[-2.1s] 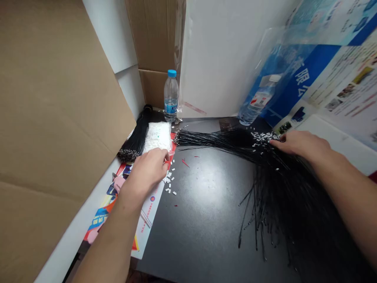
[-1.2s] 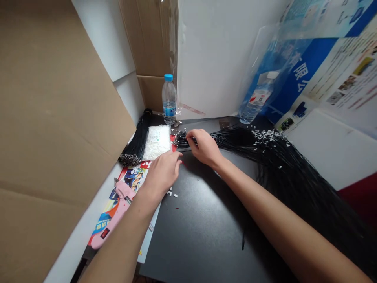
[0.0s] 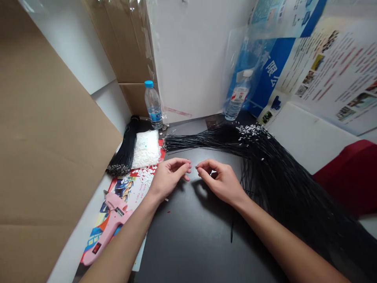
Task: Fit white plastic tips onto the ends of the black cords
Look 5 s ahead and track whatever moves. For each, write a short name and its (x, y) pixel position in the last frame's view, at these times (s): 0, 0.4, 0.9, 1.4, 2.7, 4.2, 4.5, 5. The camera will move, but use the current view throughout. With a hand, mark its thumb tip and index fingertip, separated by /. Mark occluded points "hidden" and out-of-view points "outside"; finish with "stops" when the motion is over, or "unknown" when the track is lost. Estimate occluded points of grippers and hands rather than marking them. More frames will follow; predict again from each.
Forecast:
white plastic tip: (190, 164) (192, 168) (192, 169) (195, 172) stops
left hand: (192, 164)/(190, 165) (196, 168)/(193, 166) (194, 167)/(191, 167) (198, 173)/(197, 173) (199, 172)/(197, 173) (200, 175)/(196, 179) (201, 174)/(197, 177) (198, 173)/(197, 176)
right hand: (197, 169)/(195, 172) (195, 171)/(195, 176) (197, 172)/(195, 174) (197, 173)/(197, 179) (196, 174)/(198, 179) stops

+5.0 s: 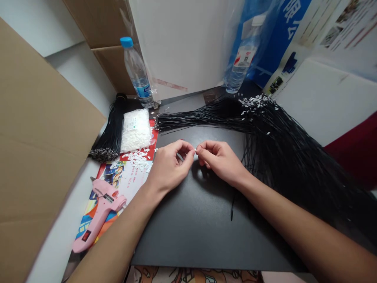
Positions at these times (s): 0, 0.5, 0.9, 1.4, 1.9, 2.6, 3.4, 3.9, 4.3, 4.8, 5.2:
black cord: (197, 150) (194, 149) (196, 147) (196, 149) (198, 147) (198, 153) (195, 147) (196, 148) (196, 150) (238, 125) (258, 112)
white plastic tip: (195, 150) (192, 149) (193, 146) (194, 147) (196, 146) (197, 152) (194, 146) (194, 146) (195, 148) (229, 111) (246, 93)
left hand: (195, 152)/(194, 154) (193, 148)/(190, 153) (194, 145)/(192, 149) (195, 146)/(192, 151) (198, 144)/(195, 149) (203, 151)/(197, 158) (194, 145)/(193, 149) (195, 145)/(193, 150) (198, 148)/(195, 151) (145, 140)/(152, 138) (155, 146)/(157, 147)

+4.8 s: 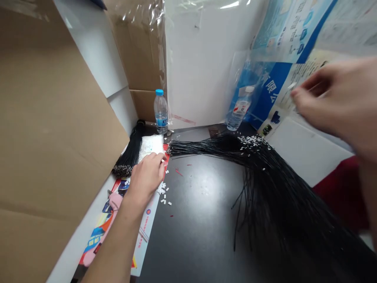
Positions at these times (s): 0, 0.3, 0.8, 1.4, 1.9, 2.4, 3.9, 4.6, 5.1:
black cord: (236, 159) (252, 151) hidden hidden hidden hidden hidden hidden hidden
white plastic tip: (229, 147) (242, 134) hidden hidden hidden hidden hidden hidden hidden
black cord: hidden hidden hidden (177, 153) (201, 124) hidden (204, 174) (206, 170) (206, 170)
left hand: (161, 162)/(166, 161) (167, 168)/(167, 169) (166, 170)/(166, 172) (166, 169)/(167, 171) (167, 169)/(169, 167) (169, 165)/(172, 159) (173, 163)/(173, 166) (207, 169)/(208, 175) (207, 170)/(206, 175)

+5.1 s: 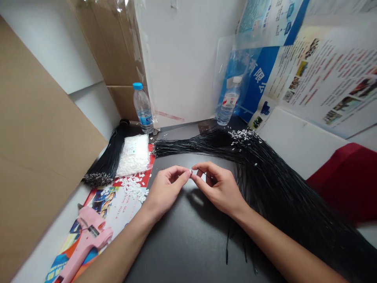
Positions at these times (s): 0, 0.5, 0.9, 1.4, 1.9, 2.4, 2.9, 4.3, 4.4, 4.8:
black cord: (193, 172) (193, 179) (194, 174) (193, 174) (192, 173) (190, 178) (197, 181) (196, 187) stops
white plastic tip: (191, 171) (189, 177) (190, 174) (191, 173) (190, 172) (188, 177) (194, 180) (194, 187) stops
left hand: (193, 172)/(193, 177) (193, 176)/(193, 184) (193, 175)/(190, 179) (189, 174)/(189, 176) (190, 174)/(188, 178) (188, 179)/(186, 182) (197, 180)/(194, 185) (198, 187)/(193, 192) stops
right hand: (193, 176)/(191, 172) (193, 179)/(188, 180) (194, 177)/(187, 175) (193, 176)/(188, 181) (192, 175)/(190, 179) (189, 182)/(187, 184) (196, 180)/(198, 185) (194, 191)/(199, 194) stops

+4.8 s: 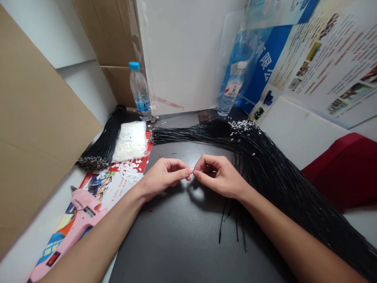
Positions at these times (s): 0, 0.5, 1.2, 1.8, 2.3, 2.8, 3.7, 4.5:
right hand: (192, 176)/(197, 177) (192, 175)/(196, 178) (190, 177)/(197, 178) (190, 174)/(196, 177) (191, 175)/(195, 178) (193, 172)/(195, 177) (192, 168)/(192, 172) (190, 171)/(194, 176)

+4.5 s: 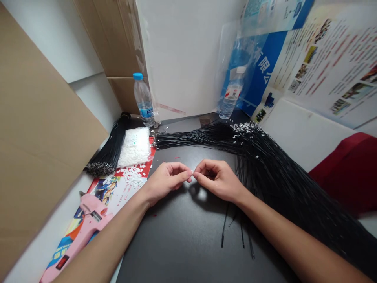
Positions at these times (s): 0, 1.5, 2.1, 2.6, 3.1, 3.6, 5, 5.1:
black cord: (194, 174) (194, 170) (194, 172) (265, 93) hidden hidden hidden hidden
white plastic tip: (192, 173) (192, 169) (192, 171) (268, 78) hidden hidden hidden hidden
left hand: (197, 172)/(192, 179) (199, 168)/(191, 176) (197, 171)/(191, 178) (153, 144)/(156, 138) (152, 187)/(149, 184) (148, 183)/(150, 185) (180, 160)/(177, 159) (184, 162)/(181, 161)
right hand: (193, 175)/(196, 180) (194, 173)/(196, 177) (194, 174)/(195, 178) (268, 85)/(265, 86) (196, 144)/(197, 144) (165, 141)/(160, 142) unknown

